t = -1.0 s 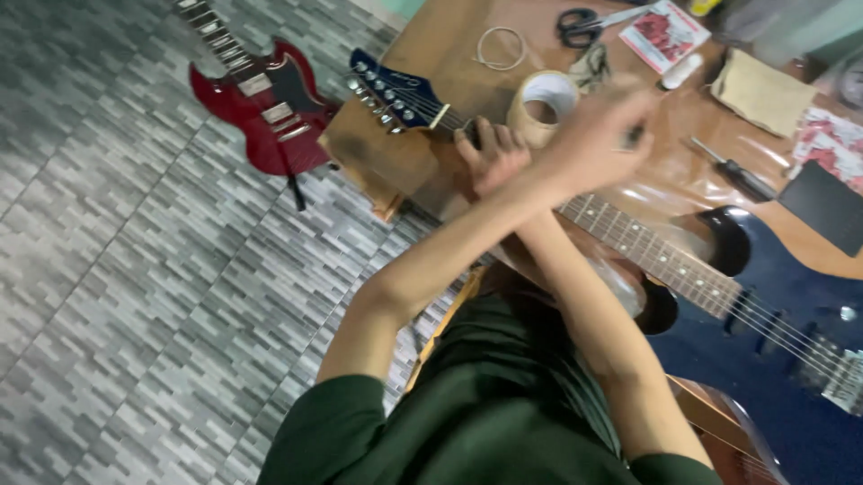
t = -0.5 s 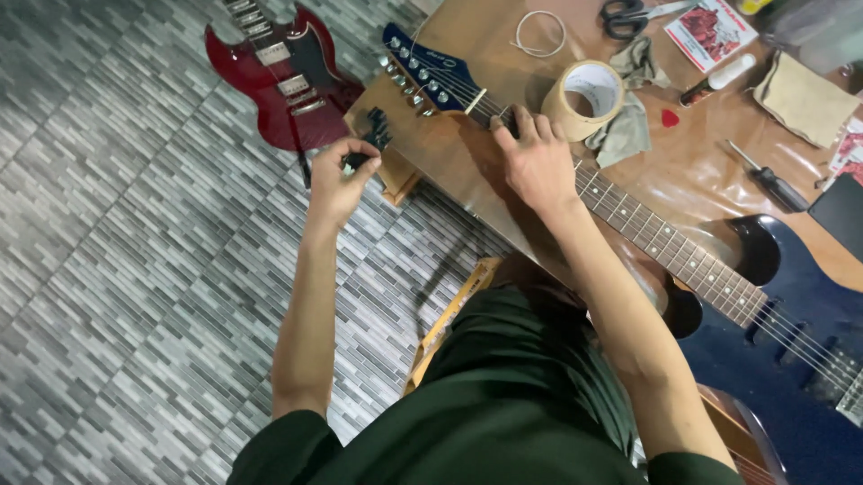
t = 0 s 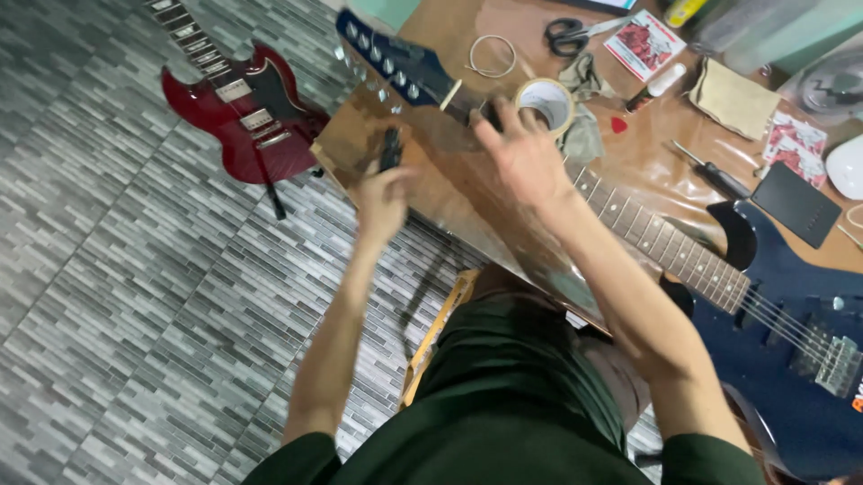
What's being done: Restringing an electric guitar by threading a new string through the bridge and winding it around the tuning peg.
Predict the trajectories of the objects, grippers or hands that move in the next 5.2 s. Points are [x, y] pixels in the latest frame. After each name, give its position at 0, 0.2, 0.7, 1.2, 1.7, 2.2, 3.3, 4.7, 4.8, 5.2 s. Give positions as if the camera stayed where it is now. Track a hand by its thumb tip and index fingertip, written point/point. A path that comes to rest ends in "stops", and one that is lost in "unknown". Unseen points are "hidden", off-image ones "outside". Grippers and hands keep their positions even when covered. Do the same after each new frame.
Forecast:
black string cutter pliers: [390, 152] [477, 119] [427, 153] [376, 187] [362, 118] [371, 108] [376, 111] [361, 94] [360, 101] [381, 141]
left hand: [404, 194]/[413, 175] [516, 140]/[497, 110] [548, 205]/[518, 161] [380, 205]/[360, 166] [367, 127]/[359, 121] [375, 129]/[367, 124] [372, 123]/[370, 132] [362, 105]/[353, 96] [366, 115]/[355, 106] [381, 149]/[379, 132]
right hand: [480, 143]/[478, 121] [499, 116]/[497, 92] [483, 131]/[477, 109] [475, 145]/[468, 124] [478, 144]/[468, 122] [476, 141]/[468, 123] [483, 143]/[473, 126] [488, 142]/[478, 124] [490, 143]/[478, 124] [488, 144]/[484, 127]

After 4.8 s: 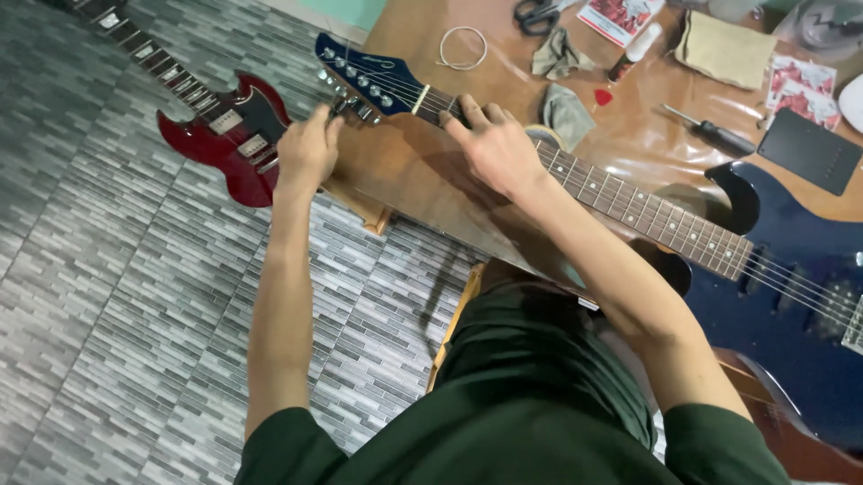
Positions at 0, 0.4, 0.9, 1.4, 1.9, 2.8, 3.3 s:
dark blue electric guitar: [731, 256] [744, 260] [721, 249] [727, 244] [725, 254] [740, 252] [740, 239]
black string cutter pliers: [336, 110] [360, 148] [329, 116] [385, 157] [714, 131] [644, 134] [644, 134]
left hand: [343, 124]/[332, 116] [361, 155]/[357, 138] [324, 123]/[319, 142] [381, 179]/[387, 181] [650, 243]/[654, 233] [500, 112]/[487, 121] [500, 118]/[504, 125]
right hand: [464, 135]/[448, 118] [461, 136]/[454, 120] [460, 121]/[447, 94] [630, 233]/[668, 180] [688, 118]/[724, 122] [850, 345]/outside outside

